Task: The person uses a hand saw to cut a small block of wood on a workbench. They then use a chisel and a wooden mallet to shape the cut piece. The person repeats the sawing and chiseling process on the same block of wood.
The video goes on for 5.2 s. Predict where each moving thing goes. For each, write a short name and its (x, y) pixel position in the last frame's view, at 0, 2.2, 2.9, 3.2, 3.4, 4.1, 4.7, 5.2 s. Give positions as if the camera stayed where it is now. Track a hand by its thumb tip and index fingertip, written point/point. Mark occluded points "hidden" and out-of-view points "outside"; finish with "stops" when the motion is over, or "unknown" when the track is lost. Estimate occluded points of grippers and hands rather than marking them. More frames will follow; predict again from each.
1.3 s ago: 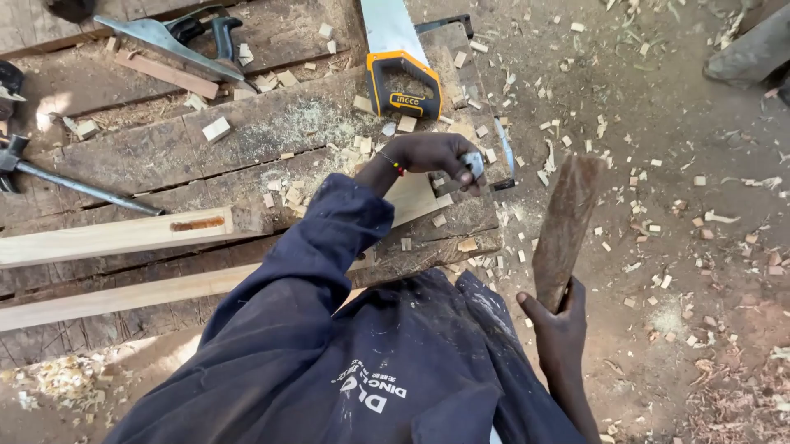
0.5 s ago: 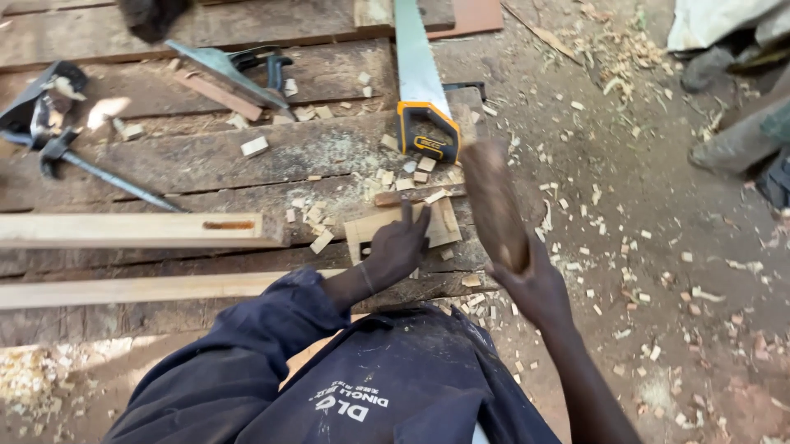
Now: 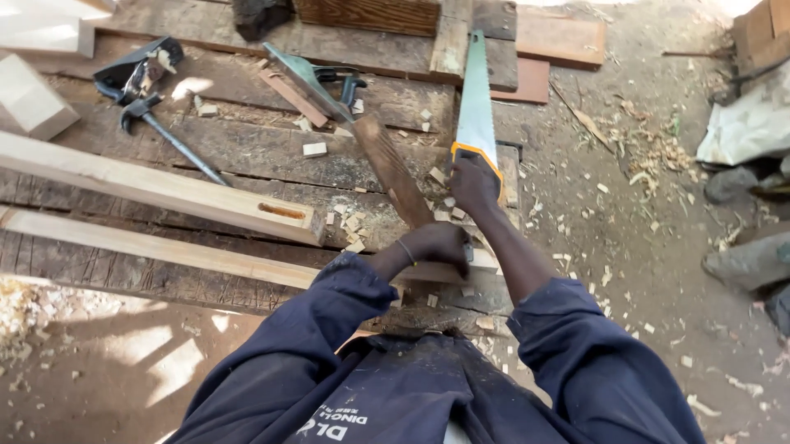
hand saw with orange and black handle: (475, 117) hidden (510, 252) (494, 254) (485, 252) (488, 253) (481, 241) (484, 219)
small pale wood block: (444, 264) (425, 176) (415, 179) (414, 174) (417, 185) (417, 179) (412, 175) (414, 170)
left hand: (471, 274)/(465, 254) (462, 160)/(454, 159) (454, 155)/(447, 158) (455, 152)/(447, 159) (463, 157)/(455, 167) (468, 158)/(454, 170) (466, 155)/(451, 169) (463, 148)/(450, 163)

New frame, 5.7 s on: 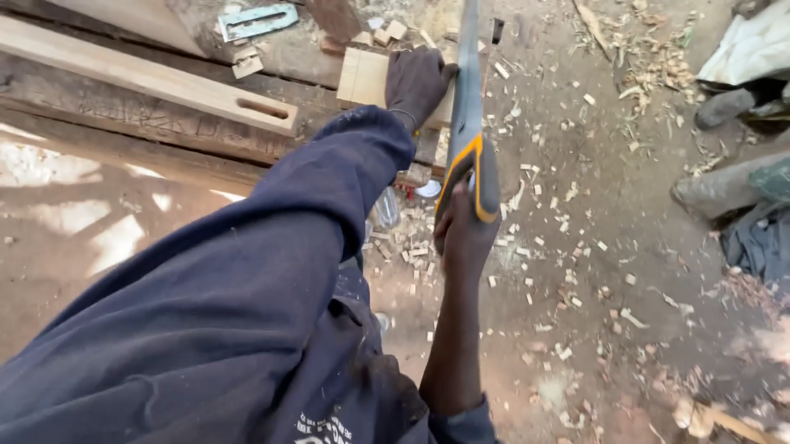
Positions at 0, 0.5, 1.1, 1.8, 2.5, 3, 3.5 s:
hand saw with orange and black handle: (467, 111) (472, 80) (463, 121) (444, 218) (481, 84) (492, 87) (517, 68)
small pale wood block: (394, 83) (394, 84) (390, 84) (390, 86) (402, 77) (420, 63) hidden
left hand: (460, 52)/(439, 67) (457, 62)/(440, 73) (457, 62)/(437, 74) (457, 61)/(437, 76) (442, 100)/(441, 60) (435, 114)/(440, 41) unknown
right hand: (462, 186)/(452, 224) (464, 148)/(458, 173) (448, 208)/(447, 241) (425, 306)/(428, 323) (450, 189)/(456, 185) (471, 178)/(464, 208) (484, 115)/(473, 162)

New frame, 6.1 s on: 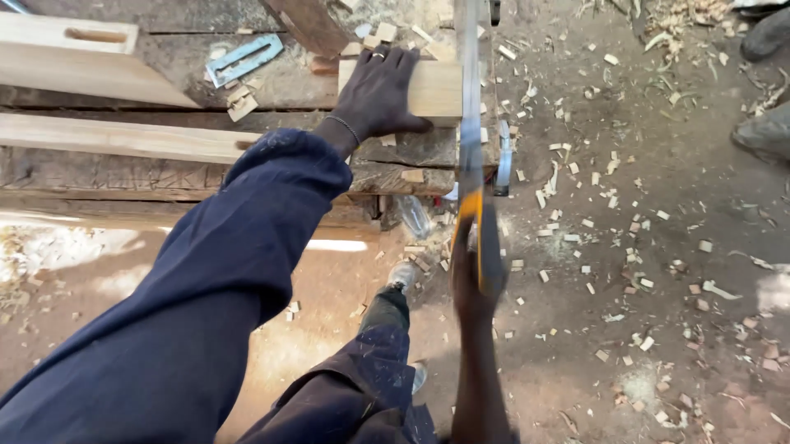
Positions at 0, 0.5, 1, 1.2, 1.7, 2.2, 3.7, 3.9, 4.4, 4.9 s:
hand saw with orange and black handle: (472, 154) (472, 194) (478, 225) (475, 95) (467, 109) (474, 148) (466, 220) (467, 169) (466, 223) outside
small pale wood block: (407, 91) (405, 82) (413, 73) (405, 79) (405, 88) (412, 95) (406, 96) (408, 111) (402, 81) (410, 135)
left hand: (433, 126)/(421, 48) (440, 125)/(422, 51) (439, 122)/(422, 47) (438, 123)/(421, 49) (441, 124)/(425, 49) (440, 128)/(427, 54) (442, 135)/(426, 64) (437, 139)/(424, 69) (435, 132)/(419, 64) (451, 167)/(435, 105)
right hand: (457, 247)/(463, 248) (466, 304)/(468, 318) (464, 336)/(466, 347) (466, 193)/(470, 214) (472, 212)/(476, 200) (487, 246)/(485, 271) (472, 316)/(476, 344) (476, 261)/(478, 291) (461, 332)/(458, 365) (467, 87)/(487, 55)

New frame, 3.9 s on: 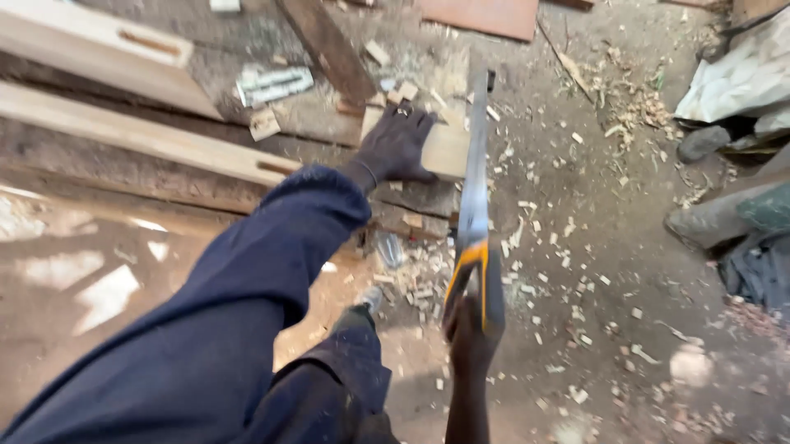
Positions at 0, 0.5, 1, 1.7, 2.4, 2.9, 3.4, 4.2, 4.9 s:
hand saw with orange and black handle: (474, 210) (458, 255) (502, 63) (399, 14) stops
dark wooden club mallet: (327, 49) (327, 49) (327, 49) (289, 63) (519, 161) (529, 282) (534, 273) (502, 219) (512, 233)
slotted flat metal chisel blade: (274, 85) (274, 85) (274, 85) (254, 120) (353, 58) (569, 50) (616, 61) (595, 60) (586, 74)
small pale wood block: (420, 144) (419, 117) (418, 167) (401, 184) stops
left hand: (435, 173)/(434, 108) (435, 166)/(430, 103) (444, 201)/(437, 142) (292, 168)/(298, 152) (382, 102)/(388, 117) (505, 150)/(501, 168) (518, 140)/(501, 163) (495, 179)/(484, 181) (493, 184)/(484, 184)
right hand: (458, 291)/(458, 320) (431, 356)/(425, 389) (472, 134)/(496, 111) (328, 166)/(352, 114) (454, 276)/(477, 242) (417, 343)/(471, 338) (433, 346)/(455, 330) (431, 308)/(463, 288) (431, 308)/(466, 300)

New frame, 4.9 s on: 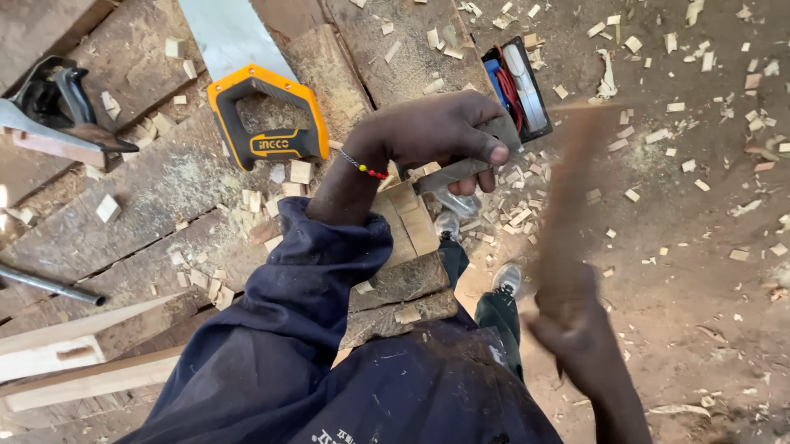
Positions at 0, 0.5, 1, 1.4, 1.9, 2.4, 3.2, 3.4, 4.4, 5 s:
dark wooden club mallet: (571, 222) (615, 230) (734, 264) (588, 239) (558, 261) (623, 264) (750, 323) (735, 314) (659, 266) (616, 280)
slotted flat metal chisel blade: (463, 160) (480, 148) (485, 160) (478, 176) (471, 189) (434, 189) (500, 198) (507, 200) (494, 206) (469, 223)
left hand: (509, 161)/(501, 157) (500, 140)/(513, 139) (509, 159)/(518, 163) (506, 192)/(512, 199) (507, 199)/(511, 201) (429, 201)/(453, 220) (523, 207)/(537, 210) (528, 211)/(540, 215) (507, 227)/(495, 231) (491, 247)/(472, 249)
right hand: (525, 315)/(572, 260) (560, 312)/(598, 276) (662, 316)/(672, 314) (563, 362)/(580, 315) (535, 359)/(573, 310) (561, 349)/(592, 324) (718, 356)/(731, 357) unknown

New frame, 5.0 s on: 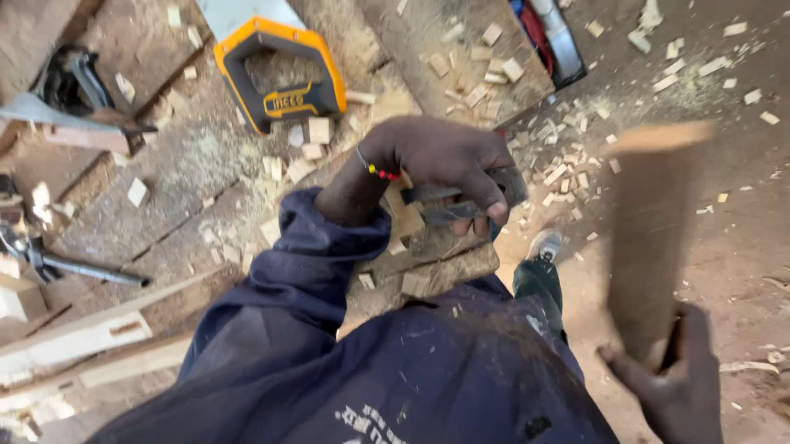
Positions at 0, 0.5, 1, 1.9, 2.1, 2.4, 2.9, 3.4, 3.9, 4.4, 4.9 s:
hand saw with orange and black handle: (259, 27) (259, 27) (259, 27) (259, 27) (259, 27) outside outside (506, 238) (488, 211) (525, 266) (569, 280)
dark wooden club mallet: (648, 247) (744, 267) (741, 253) (494, 147) (283, 113) (234, 141) stops
slotted flat metal chisel blade: (467, 201) (458, 140) (359, 139) (282, 139) (230, 182) stops
small pale wood block: (400, 212) (400, 212) (400, 212) (400, 212) (400, 212) (351, 201) (380, 208) (384, 189) (367, 168) (360, 178) (385, 181)
left hand: (500, 223)/(481, 226) (443, 140)/(465, 159) (418, 189)/(401, 91) (314, 160)/(279, 146) (370, 188)/(335, 167) (474, 212)/(451, 151) (479, 174)/(432, 90) (449, 133)/(387, 66) (449, 118)/(385, 51) (457, 117)/(391, 50) (459, 128)/(400, 64)
right hand: (603, 358)/(650, 313) (653, 347)/(673, 313) (650, 329)/(676, 303) (512, 249)/(554, 185) (370, 150)/(376, 113) (351, 89)/(335, 60) (547, 100)/(550, 57) (554, 263)/(562, 300) (561, 238)/(576, 284) (606, 322)/(618, 343) (619, 343)/(625, 354)

